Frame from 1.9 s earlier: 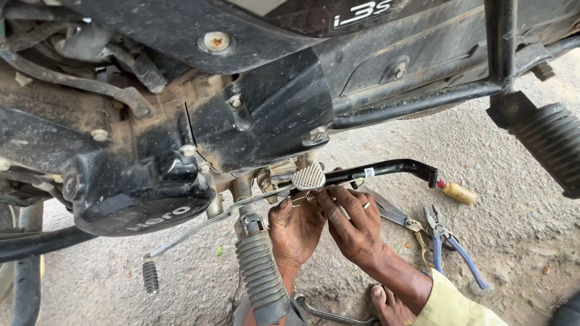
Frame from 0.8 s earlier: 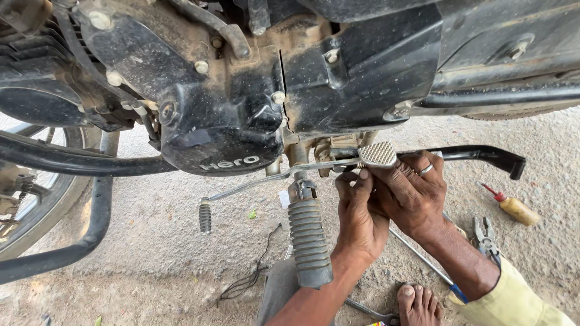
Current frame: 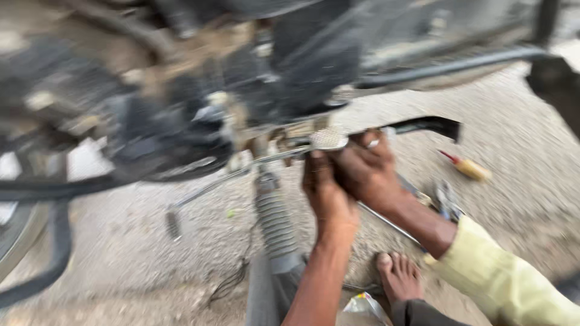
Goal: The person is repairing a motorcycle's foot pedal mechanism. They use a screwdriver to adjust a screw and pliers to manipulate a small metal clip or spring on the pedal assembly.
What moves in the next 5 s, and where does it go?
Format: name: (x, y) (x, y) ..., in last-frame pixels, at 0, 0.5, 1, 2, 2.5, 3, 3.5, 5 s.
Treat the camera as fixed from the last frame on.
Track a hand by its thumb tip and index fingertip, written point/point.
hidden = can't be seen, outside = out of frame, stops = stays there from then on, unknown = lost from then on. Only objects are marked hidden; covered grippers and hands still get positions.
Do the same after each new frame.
blue-handled pliers: (446, 205) (449, 210) outside (309, 203) (330, 224) (354, 197) (371, 131) (310, 223)
small metal hooked spring: (324, 154) (324, 156) (339, 149) (344, 148) (345, 146) (350, 146) (351, 145) (335, 147)
ribbed rubber folding footpeg: (276, 228) (276, 228) (276, 228) (276, 228) (276, 228) (289, 224) (300, 189) (282, 228)
left hand: (316, 155)/(326, 142) (321, 160)/(323, 147) (332, 157)/(332, 151) (348, 161)/(346, 153) (349, 160)/(344, 148) (344, 155)/(341, 143) (335, 152)/(337, 134) (334, 146)/(332, 139)
right hand: (334, 164)/(331, 153) (426, 234)/(449, 219) (532, 278)/(523, 267) (331, 152)/(337, 136) (347, 264)/(355, 223) (349, 271)/(351, 233) (369, 216)/(374, 196) (347, 290)/(329, 238)

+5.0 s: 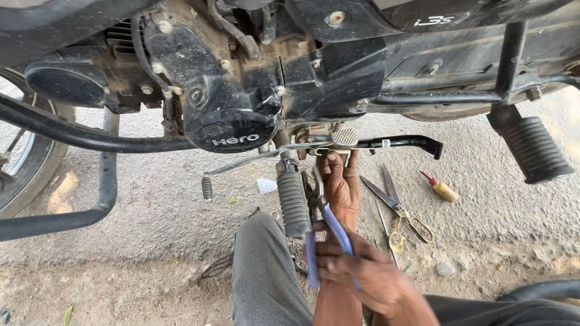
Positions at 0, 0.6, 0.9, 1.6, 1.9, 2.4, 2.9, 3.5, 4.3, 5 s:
blue-handled pliers: (318, 204) (305, 184) (307, 184) (306, 182) (306, 180) (417, 206) (357, 242) stops
small metal hooked spring: (338, 152) (342, 153) (343, 154) (344, 154) (343, 154) (341, 155) (342, 160) (327, 161) (337, 157) (335, 156)
left hand: (338, 151)/(336, 146) (333, 154)/(326, 150) (336, 153)/(328, 151) (336, 157)/(330, 156) (334, 157)/(331, 149) (338, 162)/(340, 157) (337, 159)/(340, 158) (332, 156)/(333, 152) (332, 160)/(336, 157) (336, 156)/(337, 153)
right hand: (336, 268)/(322, 229) (285, 242)/(295, 204) (284, 250)/(287, 218) (282, 240)/(291, 205) (287, 227)/(285, 207) (381, 252)/(385, 249) (374, 206)/(392, 189) (363, 169)/(362, 165) (371, 164)/(368, 163) (369, 155)/(389, 152)

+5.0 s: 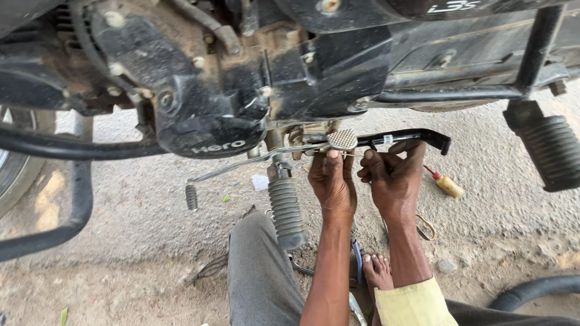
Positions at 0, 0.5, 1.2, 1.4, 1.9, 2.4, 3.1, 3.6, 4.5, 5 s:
blue-handled pliers: (354, 242) (347, 239) (387, 195) (382, 196) (377, 187) (393, 175) (395, 178) (404, 176) (400, 179) (401, 172)
small metal hooked spring: (333, 153) (321, 151) (325, 152) (325, 152) (324, 153) (326, 152) (329, 151) (327, 151) (332, 151) (334, 152)
left hand: (334, 153)/(336, 149) (328, 152)/(333, 146) (334, 152)/(339, 147) (334, 153)/(337, 145) (332, 153)/(336, 148) (334, 153)/(338, 143) (338, 154)/(343, 145) (338, 153)/(345, 148) (342, 152)/(349, 148) (344, 155)/(352, 167)
right hand: (370, 152)/(391, 149) (349, 241)/(360, 231) (374, 223)/(372, 207) (366, 252)/(371, 209) (376, 244)/(390, 199) (413, 223)/(410, 181) (415, 228)/(411, 188) (438, 221)/(419, 190) (427, 233)/(418, 186) (427, 220)/(418, 180)

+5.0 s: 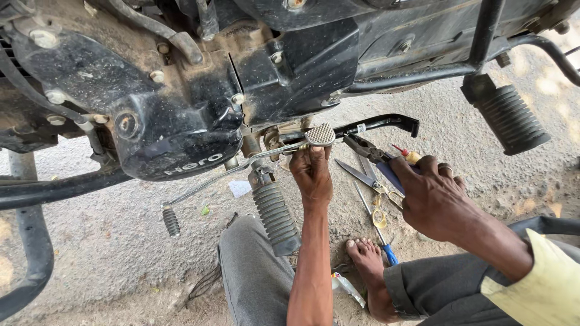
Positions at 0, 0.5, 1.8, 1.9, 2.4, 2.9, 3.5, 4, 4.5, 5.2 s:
blue-handled pliers: (375, 156) (378, 158) (371, 161) (371, 161) (374, 161) (377, 158) (390, 159) (379, 165) (375, 161) (370, 152)
left hand: (318, 147)/(328, 157) (318, 146)/(321, 132) (315, 150)/(326, 136) (314, 149)/(324, 133) (314, 149)/(314, 127) (314, 145)/(317, 125) (317, 141)/(324, 135) (315, 150)/(326, 144) (313, 150)/(324, 141) (314, 144)/(315, 126)
right hand: (405, 197)/(392, 160) (406, 205)/(396, 163) (396, 202)/(384, 167) (395, 203)/(384, 167) (402, 202)/(392, 169) (411, 188)/(402, 152) (399, 194)/(403, 184) (420, 217)/(397, 171) (415, 209)/(393, 165) (405, 193)/(385, 155)

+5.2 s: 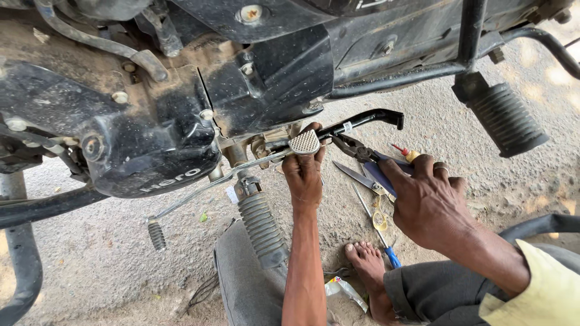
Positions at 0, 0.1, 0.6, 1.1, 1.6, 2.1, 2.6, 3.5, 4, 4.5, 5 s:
blue-handled pliers: (365, 155) (355, 147) (379, 189) (358, 197) (375, 173) (370, 169) (362, 173) (357, 170) (356, 142) (344, 136) (340, 134)
small metal hooked spring: (295, 153) (296, 153) (296, 155) (297, 157) (297, 159) (294, 160) (292, 163) (288, 165) (291, 162) stops
left hand: (308, 148)/(309, 130) (308, 148)/(313, 133) (305, 145)/(302, 126) (302, 145)/(307, 132) (306, 152)/(314, 147) (315, 152)/(323, 162) (320, 158)/(325, 160) (318, 162)/(321, 153) (323, 152)/(332, 165) (322, 158)/(330, 160) (322, 160)/(328, 157)
right hand: (401, 196)/(380, 157) (401, 194)/(375, 156) (407, 232)/(397, 202) (397, 242)/(392, 200) (402, 225)/(390, 201) (413, 221)/(395, 178) (402, 226)/(384, 181) (396, 223)/(376, 175) (352, 176)/(354, 160) (331, 161)/(329, 145) (322, 155)/(323, 150)

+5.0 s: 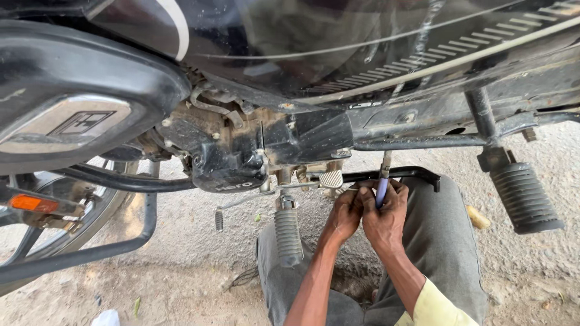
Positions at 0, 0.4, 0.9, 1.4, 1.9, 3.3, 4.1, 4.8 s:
blue-handled pliers: (384, 175) (385, 176) (400, 191) (404, 211) (392, 209) (394, 216) (389, 213) (388, 218)
small metal hooked spring: (336, 187) (325, 186) (324, 187) (324, 189) (326, 189) (324, 191) stops
left hand: (365, 194)/(371, 193) (320, 188)/(324, 186) (326, 187)/(329, 186) (327, 189)/(325, 183) (327, 188)/(328, 185) (327, 191)/(329, 190) (327, 193)/(326, 187) (327, 195)/(330, 194)
right hand: (363, 190)/(366, 186) (362, 189)/(368, 188) (384, 236)/(389, 207) (427, 267)/(418, 223) (411, 260)/(404, 224) (421, 272)/(413, 226) (407, 266)/(404, 226) (403, 275)/(409, 232)

